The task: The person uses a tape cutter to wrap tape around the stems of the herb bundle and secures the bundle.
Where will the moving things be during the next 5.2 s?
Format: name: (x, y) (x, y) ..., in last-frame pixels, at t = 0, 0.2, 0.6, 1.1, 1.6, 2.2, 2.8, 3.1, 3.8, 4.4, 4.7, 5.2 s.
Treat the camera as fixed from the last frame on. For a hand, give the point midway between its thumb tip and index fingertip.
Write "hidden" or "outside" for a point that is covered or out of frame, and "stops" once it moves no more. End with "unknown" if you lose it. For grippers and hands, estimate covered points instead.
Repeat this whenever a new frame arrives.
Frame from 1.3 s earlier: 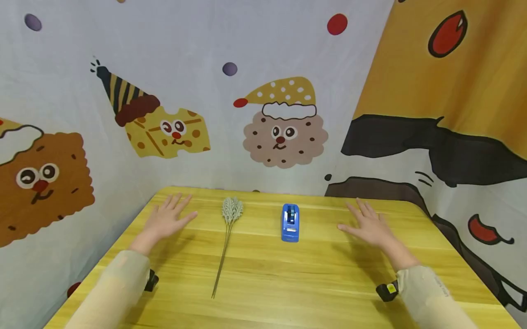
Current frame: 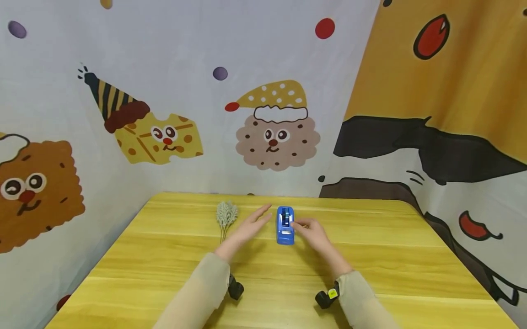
left hand: (272, 209) (280, 211) (281, 213) (283, 218) stops
right hand: (294, 224) (293, 226) (290, 229) (289, 229) (287, 229) (287, 229) (287, 229) (287, 228) (287, 229) (287, 231) (287, 235) (287, 240)

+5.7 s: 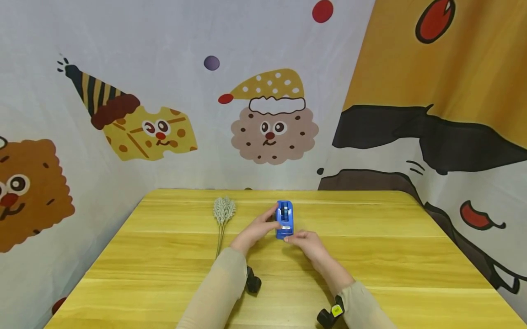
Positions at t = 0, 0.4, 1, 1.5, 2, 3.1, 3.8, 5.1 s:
strip of clear tape: (286, 233) (286, 238) (287, 244) (287, 247) stops
right hand: (287, 242) (287, 249) (288, 258) (288, 263) (288, 267) (288, 272) stops

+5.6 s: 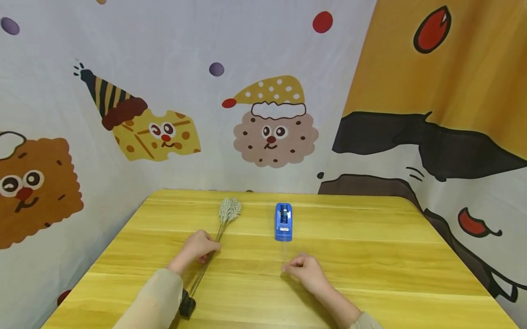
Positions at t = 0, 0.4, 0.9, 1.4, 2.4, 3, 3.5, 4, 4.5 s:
pale green dried herb bundle: (223, 227) (218, 225) (216, 225) (212, 223) (238, 257) (278, 296) (303, 264) (315, 252) (311, 255)
left hand: (215, 250) (215, 247) (212, 247) (200, 243) (205, 257) (245, 286) (275, 270) (277, 260) (278, 263)
right hand: (284, 271) (284, 271) (285, 271) (285, 270) (289, 262) (288, 255) (290, 250) (289, 253) (287, 262)

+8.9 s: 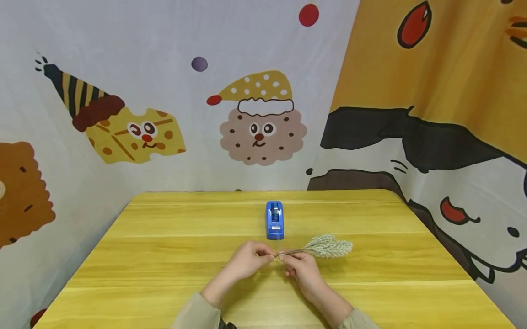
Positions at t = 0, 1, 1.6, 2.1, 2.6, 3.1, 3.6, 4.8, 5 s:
right hand: (280, 258) (286, 270) (290, 248) (290, 262) (291, 262) (289, 260) stops

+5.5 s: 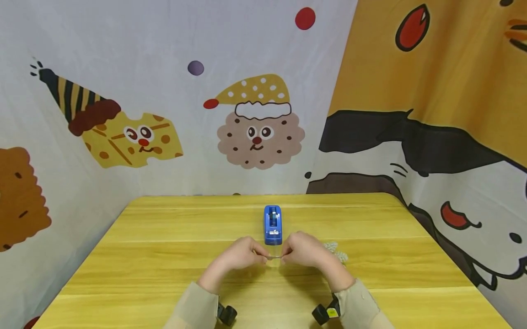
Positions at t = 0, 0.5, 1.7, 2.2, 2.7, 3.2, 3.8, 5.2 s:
left hand: (269, 262) (268, 257) (270, 257) (268, 255) (269, 256) (267, 252) (268, 252) (268, 248)
right hand: (284, 264) (283, 261) (284, 259) (283, 256) (286, 255) (286, 253) (284, 252) (288, 251)

